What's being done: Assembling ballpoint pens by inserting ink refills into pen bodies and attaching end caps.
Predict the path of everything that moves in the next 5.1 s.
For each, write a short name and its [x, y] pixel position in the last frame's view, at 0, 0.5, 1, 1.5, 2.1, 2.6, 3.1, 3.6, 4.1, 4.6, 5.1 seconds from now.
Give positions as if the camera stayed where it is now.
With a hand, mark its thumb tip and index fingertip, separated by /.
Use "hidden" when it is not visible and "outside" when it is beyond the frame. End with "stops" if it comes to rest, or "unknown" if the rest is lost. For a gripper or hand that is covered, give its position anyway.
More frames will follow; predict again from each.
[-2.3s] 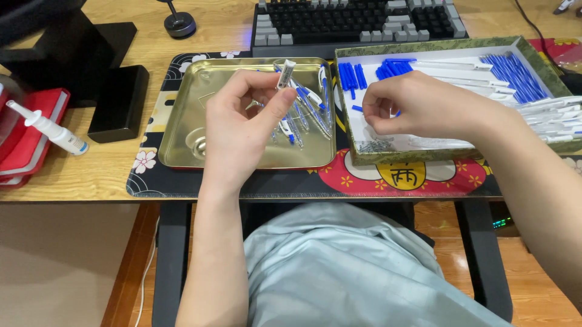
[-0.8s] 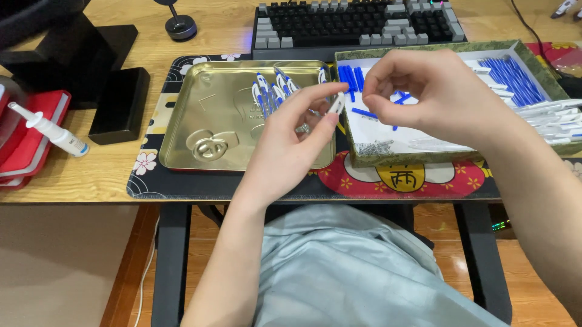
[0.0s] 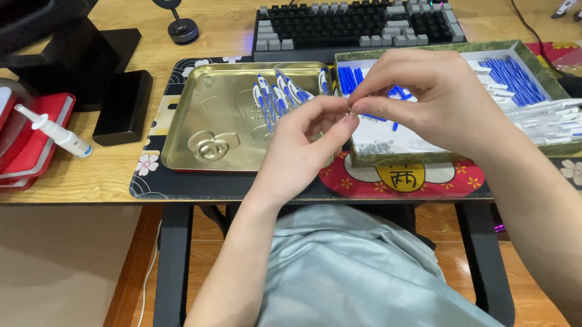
clear pen body with white clip: [335, 122] [332, 117] [327, 114] [327, 111] [323, 113] [325, 113] [323, 113] [319, 112] [318, 136] [326, 137] [334, 134]
thin blue ink refill: hidden hidden hidden hidden hidden hidden hidden [450, 37] [373, 124] [369, 128] [365, 125]
left hand: [354, 121]/[358, 109] [350, 117]/[354, 108] [343, 114]/[349, 106] [337, 112]/[348, 107] [336, 113]/[345, 105] [338, 115]/[346, 107] [335, 113]/[346, 107] [333, 113]/[333, 100] [352, 127]/[353, 132] [357, 133]/[360, 134] [362, 131]/[364, 128]
right hand: [355, 107]/[354, 103] [353, 107]/[350, 103] [352, 107]/[349, 103] [444, 44]/[452, 51] [491, 74]/[488, 72] [478, 78]/[501, 74] [483, 79]/[509, 70] [458, 38]/[454, 41] [398, 126]/[388, 129] [393, 128]/[386, 135] [384, 9]/[372, 41]

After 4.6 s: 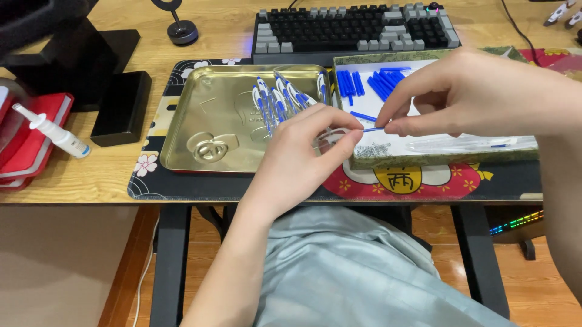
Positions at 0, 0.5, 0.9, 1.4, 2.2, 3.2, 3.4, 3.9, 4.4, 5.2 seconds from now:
clear pen body with white clip: [327, 137] [335, 135] [319, 129] [319, 131] [313, 125] [351, 149] [352, 148] [360, 151] [330, 137] [334, 140]
blue tubular end cap: hidden hidden hidden [381, 85] [396, 73] [398, 149] [397, 144] [395, 143] [382, 111] [384, 112]
left hand: [358, 133]/[360, 135] [363, 132]/[365, 130] [348, 123]/[350, 121] [348, 123]/[350, 124] [341, 117]/[349, 107] [384, 145]/[386, 142] [382, 146]/[386, 143] [387, 148]/[392, 142] [362, 123]/[367, 115] [369, 130]/[373, 119]
right hand: [393, 129]/[385, 137] [385, 13]/[373, 44] [377, 91]/[383, 84] [384, 99]/[385, 91] [392, 44]/[400, 36] [381, 114]/[376, 118] [386, 111]/[375, 107] [386, 110]/[376, 95] [403, 99]/[392, 99] [402, 99]/[406, 94]

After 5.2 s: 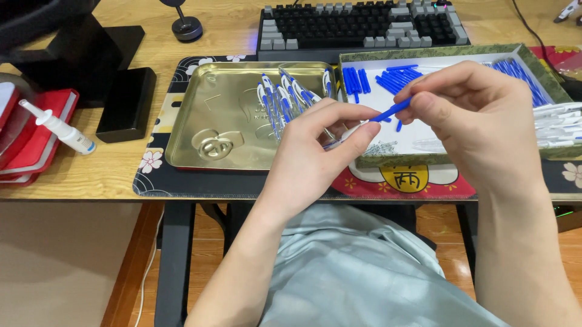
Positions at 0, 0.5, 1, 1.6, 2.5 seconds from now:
blue tubular end cap: [391, 111] [389, 111] [387, 117] [374, 118] [372, 114]
right hand: [410, 98]/[413, 92] [406, 103]/[414, 92] [401, 115]/[408, 108] [382, 119]/[379, 122] [387, 115]/[372, 114]

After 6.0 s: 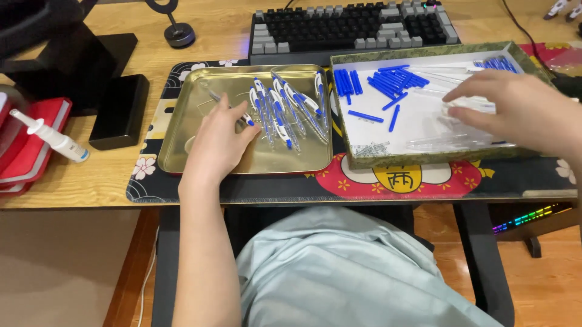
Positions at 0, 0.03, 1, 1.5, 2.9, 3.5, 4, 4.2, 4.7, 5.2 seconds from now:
clear pen body with white clip: hidden hidden [461, 75] [327, 93] [312, 101] [315, 101] [310, 121] [316, 127] stops
small metal spring: hidden hidden hidden hidden hidden hidden [355, 96] [345, 82] [337, 96] hidden
left hand: [258, 124]/[246, 103] [261, 124]/[247, 102] [289, 107]/[294, 89] [328, 108]/[339, 94] [312, 110]/[330, 83] [313, 109]/[332, 84] [328, 115]/[336, 114] [340, 119]/[344, 119] [334, 109]/[339, 111] [336, 113]/[345, 113]
right hand: [455, 110]/[448, 101] [452, 114]/[448, 104] [443, 81]/[449, 76] [371, 108]/[361, 91] [381, 118]/[368, 121] [361, 125]/[360, 132] [368, 107]/[356, 101] [356, 86]/[345, 86] [347, 93]/[340, 92] [370, 75]/[360, 69]

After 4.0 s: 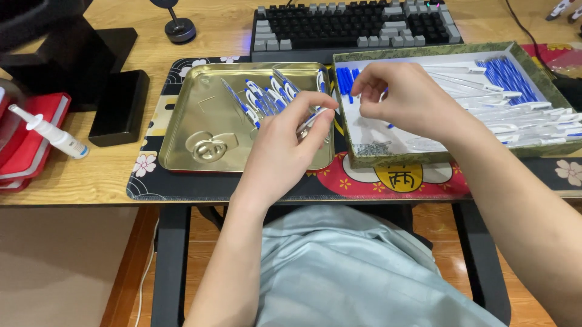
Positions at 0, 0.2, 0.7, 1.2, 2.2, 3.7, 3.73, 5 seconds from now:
clear pen body with white clip: [310, 121] [317, 126] [312, 121] [315, 124] [318, 127] [325, 136] [325, 136] [316, 130]
small metal spring: [355, 96] [346, 82] [337, 96] hidden hidden hidden hidden hidden
left hand: [329, 115]/[336, 114] [340, 119]/[345, 119] [335, 109]/[339, 111] [337, 113]/[345, 113] [340, 118]/[348, 118] [355, 131]/[355, 134] [354, 131]/[354, 134] [344, 123]/[343, 126]
right hand: [368, 107]/[355, 101] [357, 87]/[346, 87] [348, 93]/[340, 92] [370, 75]/[360, 69] [481, 79]/[495, 74] [395, 124]/[386, 131] [395, 123]/[386, 131] [360, 118]/[363, 120]

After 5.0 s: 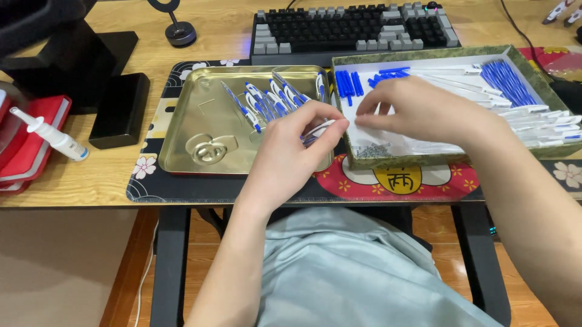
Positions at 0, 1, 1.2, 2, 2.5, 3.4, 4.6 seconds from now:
clear pen body with white clip: [316, 133] [317, 135] [316, 136] [318, 136] [317, 134] [329, 136] [330, 143]
blue tubular end cap: hidden hidden hidden [413, 84] [399, 55] [376, 90] [383, 107]
left hand: [344, 126]/[343, 129] [344, 129]/[343, 132] [341, 130]/[343, 133] [344, 132]/[345, 134] [345, 125]/[350, 127] [355, 127]/[361, 123] [361, 131]/[365, 128]
right hand: [359, 121]/[362, 123] [387, 98]/[389, 91] [395, 96]/[391, 92] [420, 81]/[411, 75] [397, 82]/[394, 41] [372, 119]/[374, 66] [384, 101]/[406, 97]

